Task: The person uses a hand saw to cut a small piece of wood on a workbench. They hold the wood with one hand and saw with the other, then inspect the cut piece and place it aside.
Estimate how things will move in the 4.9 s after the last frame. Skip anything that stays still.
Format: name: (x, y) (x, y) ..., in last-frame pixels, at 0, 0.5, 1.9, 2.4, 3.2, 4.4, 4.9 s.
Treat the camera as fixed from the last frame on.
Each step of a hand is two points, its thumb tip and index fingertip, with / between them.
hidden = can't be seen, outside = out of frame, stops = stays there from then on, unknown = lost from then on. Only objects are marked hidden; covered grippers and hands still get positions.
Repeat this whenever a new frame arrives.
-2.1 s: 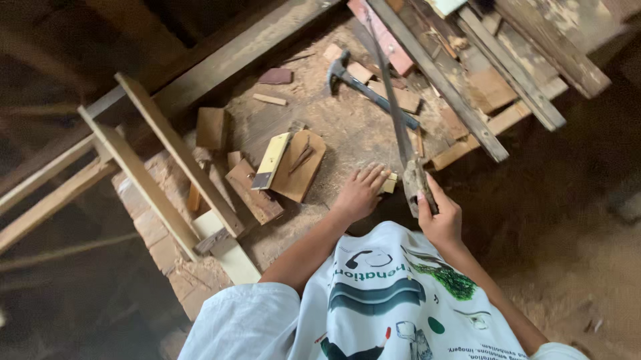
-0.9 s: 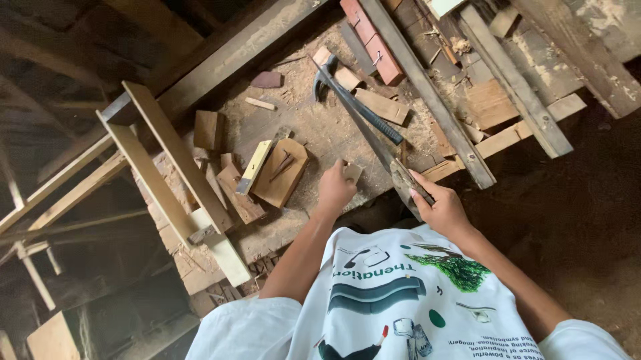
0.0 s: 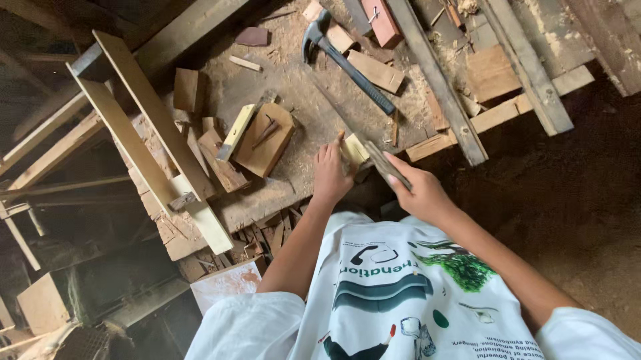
hand saw: (354, 130) (343, 144) (370, 172) (345, 142) (433, 239) (346, 164) (342, 157)
left hand: (353, 169)/(340, 136) (345, 181)/(341, 146) (354, 177)/(343, 153) (353, 176)/(341, 154) (351, 174)/(337, 154) (345, 180)/(336, 154) (342, 178)/(337, 154)
right hand: (391, 180)/(386, 155) (374, 196)/(373, 171) (414, 235)/(411, 206) (380, 189)/(377, 164) (487, 306)/(482, 279) (383, 211)/(374, 183) (387, 210)/(379, 184)

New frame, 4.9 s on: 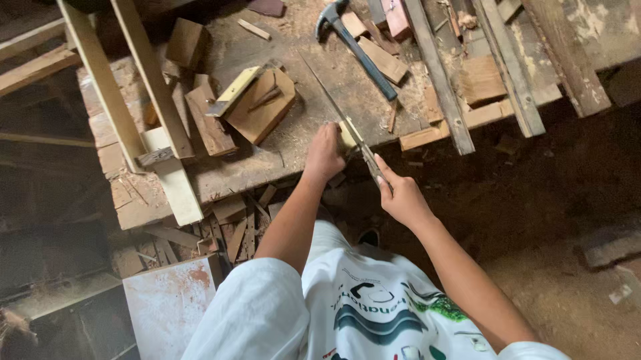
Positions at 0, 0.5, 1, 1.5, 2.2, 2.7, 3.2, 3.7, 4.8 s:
hand saw: (347, 122) (348, 122) (357, 138) (357, 142) (360, 144) (353, 126) (358, 128) (362, 139) (359, 145)
right hand: (381, 179)/(377, 153) (381, 179)/(377, 153) (387, 200)/(384, 172) (384, 206)/(383, 177) (386, 197)/(385, 171) (383, 186)/(381, 161) (384, 184)/(383, 159) (383, 199)/(382, 171) (379, 186)/(378, 163)

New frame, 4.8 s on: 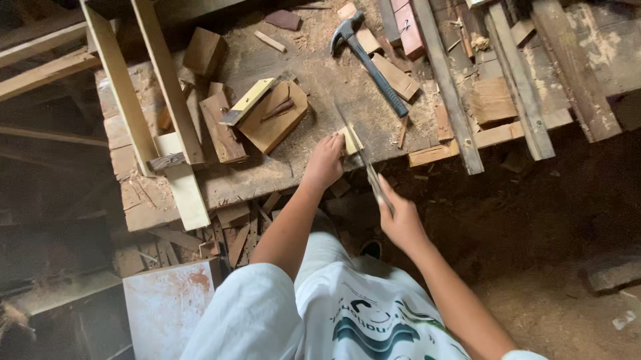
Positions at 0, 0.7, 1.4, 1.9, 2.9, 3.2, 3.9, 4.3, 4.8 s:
hand saw: (362, 157) (364, 154) (353, 136) (359, 149) (359, 155) (387, 199) (416, 196) (348, 136) (349, 133)
small pale wood block: (351, 140) (355, 143) (350, 144) (354, 144) (349, 141) (355, 149) (351, 153) stops
left hand: (333, 158)/(342, 136) (342, 162)/(348, 140) (343, 163)/(343, 139) (345, 160)/(345, 139) (339, 158)/(343, 139) (346, 169)/(346, 146) (345, 167)/(346, 155) (348, 170)/(346, 159) (347, 173)/(347, 152)
right hand: (380, 199)/(380, 176) (388, 214)/(388, 190) (385, 193)/(376, 163) (387, 201)/(374, 167) (391, 210)/(378, 175) (420, 257)/(406, 222) (455, 267)/(456, 240) (378, 174)/(372, 144) (376, 174)/(371, 143)

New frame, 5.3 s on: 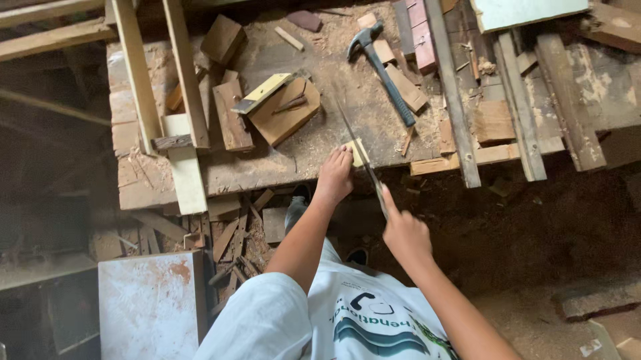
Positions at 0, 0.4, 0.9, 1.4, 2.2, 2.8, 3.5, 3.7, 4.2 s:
hand saw: (365, 163) (412, 242) (370, 144) (352, 129) (391, 205) (388, 161) (363, 131) (368, 153) (441, 264)
small pale wood block: (357, 153) (355, 150) (355, 151) (354, 155) (370, 160) (362, 150) (361, 151) (361, 150) (356, 144)
left hand: (346, 172)/(350, 150) (352, 165)/(348, 146) (353, 168)/(350, 150) (351, 168)/(351, 148) (362, 180)/(364, 163) (358, 166)/(356, 148) (355, 164)/(358, 145) (351, 166)/(356, 145) (355, 160)/(350, 142)
right hand: (394, 221)/(386, 186) (452, 320)/(447, 280) (396, 192)/(395, 161) (382, 176)/(377, 145) (422, 278)/(417, 246) (418, 226)/(418, 198) (386, 180)/(381, 149) (396, 213)/(389, 179) (479, 338)/(483, 317)

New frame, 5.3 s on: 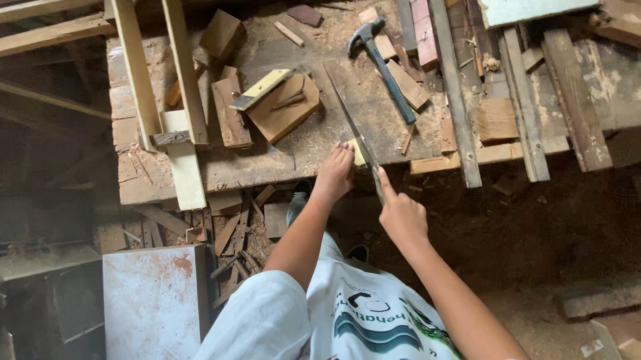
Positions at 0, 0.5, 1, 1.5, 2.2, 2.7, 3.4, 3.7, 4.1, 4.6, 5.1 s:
hand saw: (360, 140) (423, 256) (369, 130) (359, 126) (367, 152) (421, 243) (360, 128) (366, 148) (420, 251) (363, 122) (356, 123)
right hand: (389, 204)/(381, 169) (460, 325)/(458, 301) (398, 185)/(394, 155) (388, 176)/(382, 144) (399, 220)/(391, 184) (448, 303)/(450, 275) (386, 182)/(383, 150) (397, 208)/(390, 176) (457, 321)/(454, 291) (394, 184)/(391, 152) (388, 176)/(382, 144)

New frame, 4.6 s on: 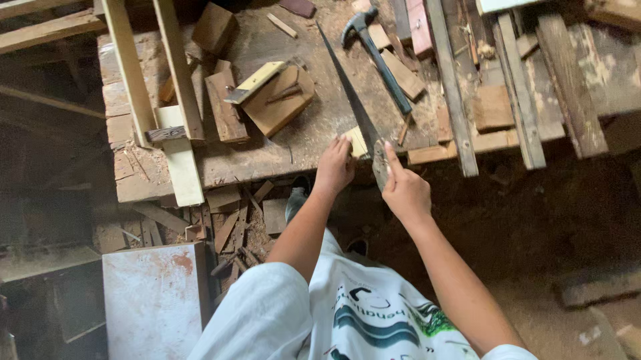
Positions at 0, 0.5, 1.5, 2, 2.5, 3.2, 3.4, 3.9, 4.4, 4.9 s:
hand saw: (361, 115) (354, 117) (349, 121) (406, 225) (387, 139) (350, 114) (358, 132) (412, 237) (383, 138) (361, 114)
right hand: (391, 178)/(388, 145) (385, 169)/(380, 138) (377, 173)/(372, 142) (444, 295)/(440, 261) (417, 205)/(417, 176) (380, 170)/(375, 138) (390, 194)/(384, 162) (447, 307)/(445, 276) (407, 187)/(404, 159) (386, 163)/(384, 133)

